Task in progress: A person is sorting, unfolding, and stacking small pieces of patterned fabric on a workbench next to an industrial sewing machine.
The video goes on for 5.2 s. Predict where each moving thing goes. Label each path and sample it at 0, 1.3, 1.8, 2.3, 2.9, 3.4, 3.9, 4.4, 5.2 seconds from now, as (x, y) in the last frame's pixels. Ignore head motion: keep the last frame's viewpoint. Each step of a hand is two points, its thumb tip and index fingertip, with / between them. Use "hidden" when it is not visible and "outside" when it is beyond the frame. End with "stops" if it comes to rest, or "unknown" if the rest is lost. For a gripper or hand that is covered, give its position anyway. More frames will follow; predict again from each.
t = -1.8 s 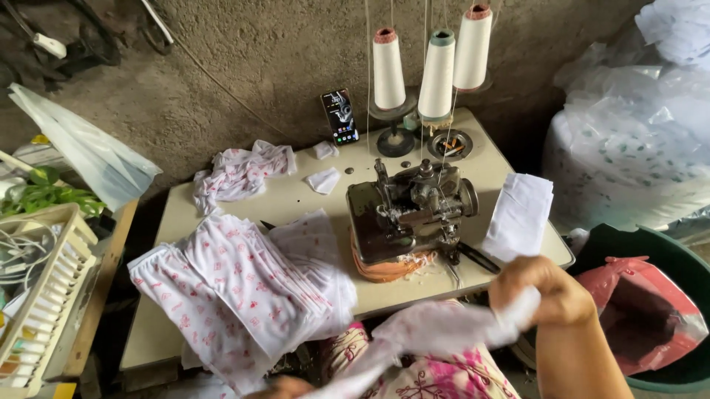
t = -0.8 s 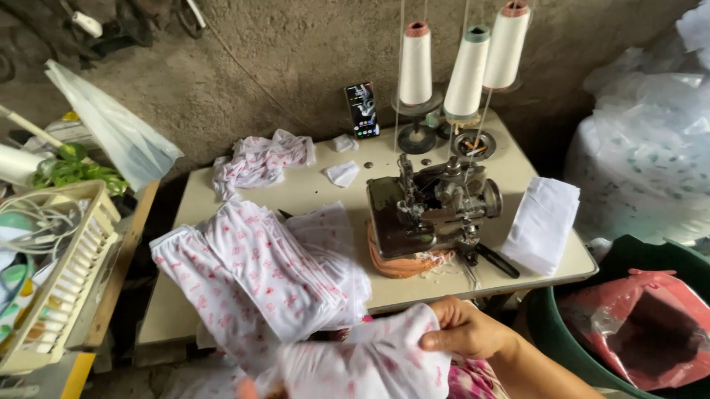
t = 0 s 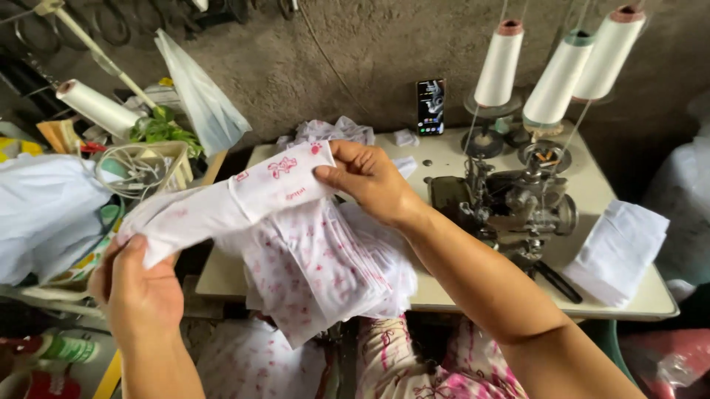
white baby pants with pink print: (227, 204) (323, 249) stops
white baby pants with pink print: hidden (346, 147) (338, 133) (462, 253) (477, 315) (479, 306) (524, 308) (505, 335) (437, 305)
left hand: (147, 243)/(146, 254) (386, 165)/(382, 160) (327, 94)/(322, 89) (487, 293)/(492, 275) (462, 301)/(451, 275) (430, 272)/(424, 265) outside (546, 273)/(526, 260) (462, 232)/(468, 222)

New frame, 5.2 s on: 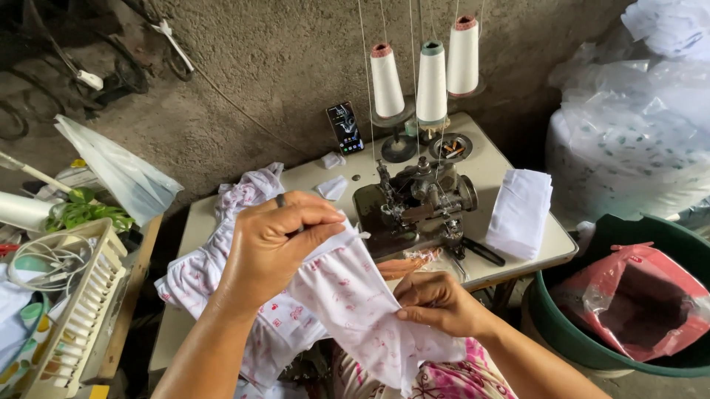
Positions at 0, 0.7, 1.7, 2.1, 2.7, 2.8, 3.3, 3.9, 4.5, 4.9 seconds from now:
white baby pants with pink print: (349, 301) (366, 277) (413, 301) (420, 304) (412, 291) (412, 290) (402, 277) (400, 265) (407, 260) (390, 244)
left hand: (342, 232)/(342, 223) (344, 222)/(341, 220) (403, 259)/(405, 232) (405, 256)/(409, 228) (409, 248)/(407, 232) (412, 251)/(408, 237) (413, 253)/(410, 242) (409, 237)/(377, 210) (382, 306)/(383, 304) (440, 311)/(416, 271)
right hand: (398, 316)/(392, 316) (412, 303)/(414, 296) (433, 339)/(437, 342) (436, 323)/(439, 327) (429, 307)/(430, 309) (429, 303)/(429, 305) (422, 276)/(419, 276) (429, 288)/(428, 289) (490, 290)/(481, 282) (436, 304)/(426, 302)

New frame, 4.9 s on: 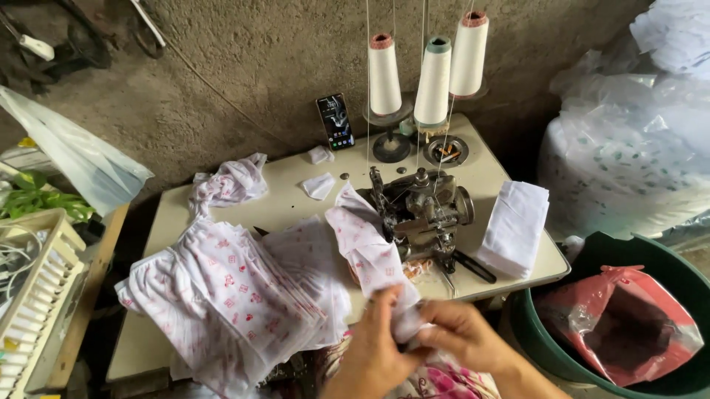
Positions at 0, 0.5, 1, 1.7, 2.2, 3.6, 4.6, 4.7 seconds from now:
white baby pants with pink print: (375, 260) (369, 265) (383, 263) (384, 278) (377, 281) (360, 237) (360, 232) (360, 229)
left hand: (424, 338)/(401, 292) (379, 325)/(377, 317) (448, 347)/(450, 336) (357, 269)/(354, 267) (367, 272)/(363, 271) (400, 267)/(397, 254) (346, 192)/(347, 197) (345, 192)/(342, 196)
right hand: (421, 330)/(410, 327) (403, 333)/(397, 326) (447, 340)/(444, 334) (439, 349)/(434, 352) (427, 354)/(422, 347) (401, 312)/(407, 307) (393, 266)/(388, 254) (391, 263)/(388, 256)

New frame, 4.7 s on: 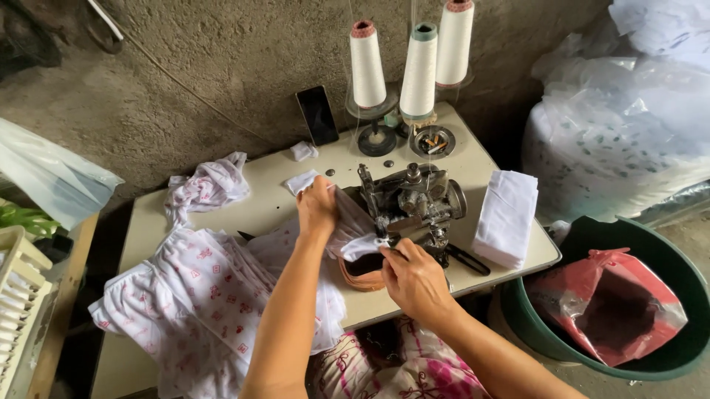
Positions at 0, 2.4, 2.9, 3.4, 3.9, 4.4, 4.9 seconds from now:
white baby pants with pink print: (351, 225) outside outside (115, 341) outside stops
white baby pants with pink print: (213, 184) (213, 184) (213, 184) (213, 184) (220, 177) (226, 175) (236, 172)
right hand: (386, 259)/(382, 252) outside/(415, 354) (214, 242)/(203, 234) (307, 305)/(283, 276) (333, 329)/(330, 312) (345, 293)/(355, 290) (364, 284)/(352, 215)

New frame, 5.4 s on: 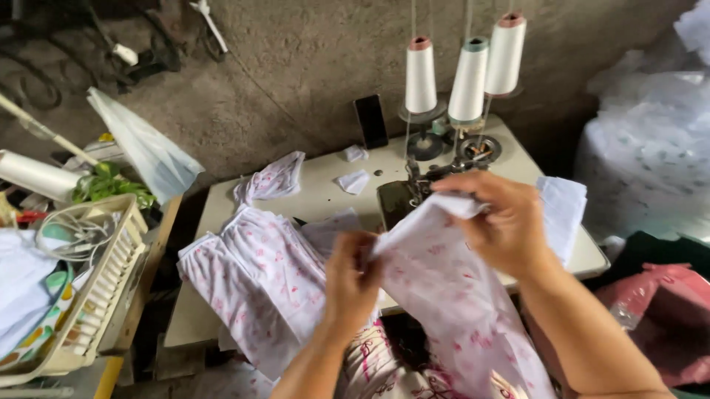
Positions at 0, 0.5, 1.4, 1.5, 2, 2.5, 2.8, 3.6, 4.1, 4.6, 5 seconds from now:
white baby pants with pink print: (449, 283) (422, 285) (444, 283) (465, 293) (468, 319) (402, 301) (384, 295) (373, 275) (416, 288) (429, 302) (439, 305)
left hand: (385, 255)/(374, 242) (360, 259)/(355, 253) (355, 265)/(362, 246) (424, 321)/(414, 270) (461, 250)/(435, 241) (388, 230)/(392, 224) (373, 232)/(372, 223) (336, 235)/(326, 229) (421, 233)/(416, 232) (418, 261)/(422, 241) (434, 267)/(421, 240)
right hand: (445, 201)/(437, 188) (487, 223)/(479, 215) (484, 206)/(476, 201) (475, 195)/(470, 188) (461, 230)/(462, 236) (445, 322)/(436, 315) (410, 328)/(407, 323) (419, 282)/(425, 285) (428, 344)/(431, 350) (451, 356)/(457, 357) (453, 345)/(455, 345)

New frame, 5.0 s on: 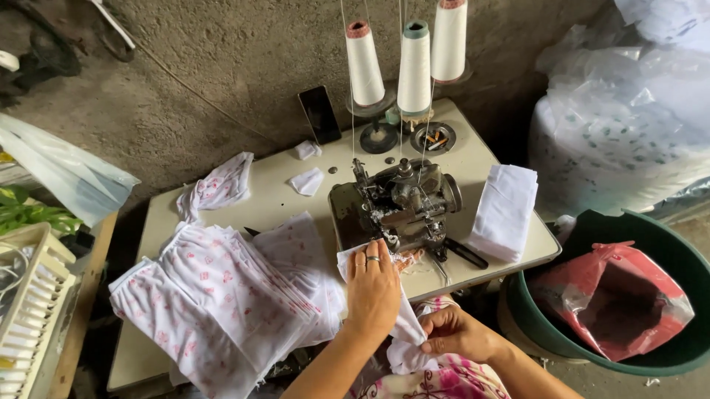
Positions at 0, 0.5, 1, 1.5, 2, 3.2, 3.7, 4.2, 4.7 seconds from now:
white baby pants with pink print: (402, 313) (399, 301) (391, 295) (393, 297) (386, 290) (378, 268) stops
left hand: (396, 268)/(381, 240) (394, 258)/(383, 230) (387, 252)/(381, 244) (385, 259)/(382, 244) (396, 266)/(389, 251) (361, 212)/(364, 221) (322, 196)/(303, 186) (400, 327)/(401, 328) (395, 319)/(391, 306)
right hand: (420, 349)/(422, 348) (419, 338)/(421, 338) (411, 332)/(412, 335) (409, 331)/(413, 335) (406, 309)/(406, 308) (414, 317)/(414, 314) (420, 325)/(415, 313) (434, 331)/(436, 332) (451, 317)/(445, 301)

